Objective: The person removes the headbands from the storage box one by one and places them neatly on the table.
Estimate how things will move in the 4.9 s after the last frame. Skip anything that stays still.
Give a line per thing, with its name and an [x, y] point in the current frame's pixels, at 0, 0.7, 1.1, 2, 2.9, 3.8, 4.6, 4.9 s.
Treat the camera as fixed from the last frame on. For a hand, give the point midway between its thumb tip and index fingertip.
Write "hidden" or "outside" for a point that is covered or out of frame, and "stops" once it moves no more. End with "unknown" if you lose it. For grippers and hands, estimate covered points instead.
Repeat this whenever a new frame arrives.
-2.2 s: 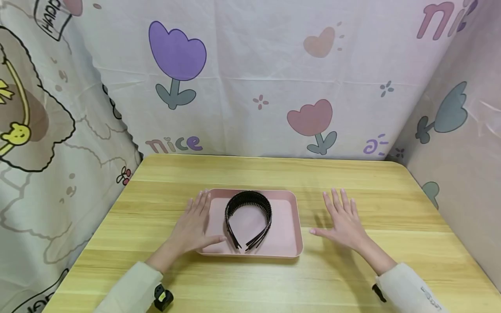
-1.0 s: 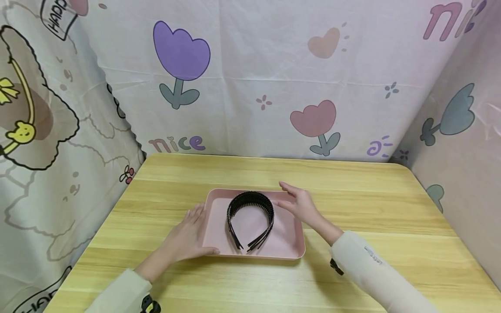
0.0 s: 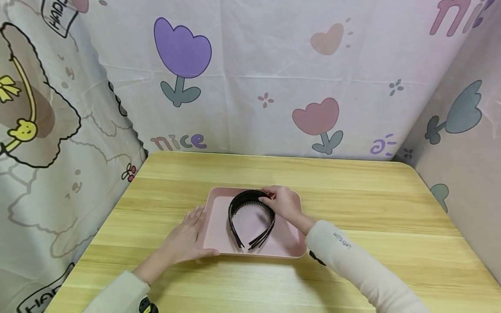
black toothed headband: [252, 191] [252, 191] [252, 191] [256, 187] [278, 183] [304, 180] [319, 177] [320, 176]
right hand: [255, 196] [256, 196] [256, 195] [261, 189] [284, 185] [309, 182] [326, 179] [326, 178]

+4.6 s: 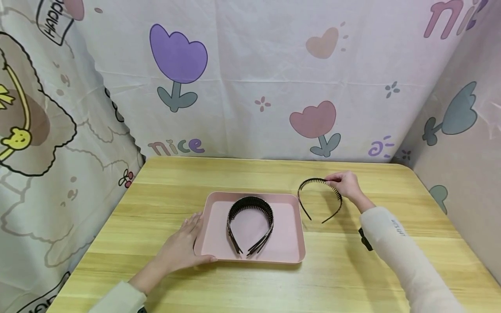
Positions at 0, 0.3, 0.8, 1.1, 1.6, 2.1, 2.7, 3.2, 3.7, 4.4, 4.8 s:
right hand: [324, 181] [324, 181] [324, 184] [322, 185] [320, 185] [321, 181] [321, 180] [309, 185] [300, 191] [278, 196] [267, 199]

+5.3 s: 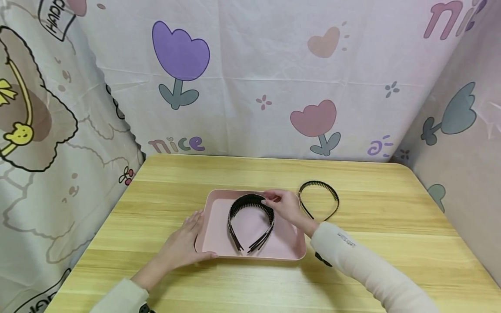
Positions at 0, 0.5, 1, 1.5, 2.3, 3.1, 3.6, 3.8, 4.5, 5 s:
black toothed headband: [251, 196] [251, 196] [251, 195] [252, 194] [257, 190] [282, 191] [300, 188] [307, 186] [330, 183] [348, 182]
right hand: [259, 199] [255, 200] [255, 200] [255, 199] [263, 193] [286, 192] [304, 191] [312, 190] [337, 186] [355, 186]

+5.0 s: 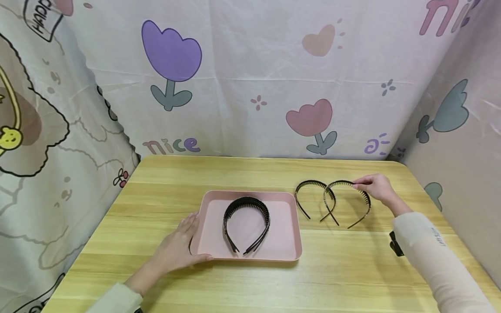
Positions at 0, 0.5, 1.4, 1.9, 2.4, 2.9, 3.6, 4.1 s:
black toothed headband: [344, 182] [355, 183] stops
right hand: [351, 185] [363, 187] [362, 188] [360, 188] [359, 187] [363, 180] [352, 179] [337, 182]

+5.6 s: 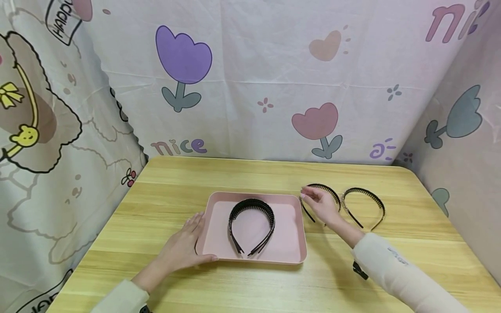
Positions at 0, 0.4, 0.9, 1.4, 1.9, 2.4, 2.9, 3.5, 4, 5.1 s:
black toothed headband: [251, 200] [251, 200] [251, 200] [251, 200] [252, 199] [252, 199] [252, 199] [254, 197] [263, 197] [293, 198]
right hand: [298, 193] [282, 196] [265, 201] [259, 204] [258, 206] [258, 207] [258, 204] [260, 202] [269, 201] [299, 201]

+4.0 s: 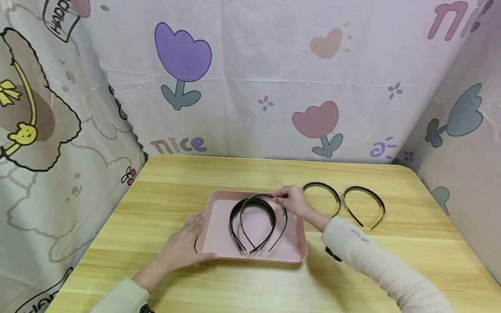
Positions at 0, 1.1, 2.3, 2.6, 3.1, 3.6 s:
black toothed headband: [263, 196] [293, 197] [332, 193] [345, 189] [362, 189] [377, 190]
right hand: [269, 200] [299, 200] [341, 197] [355, 194] [374, 195] [390, 196]

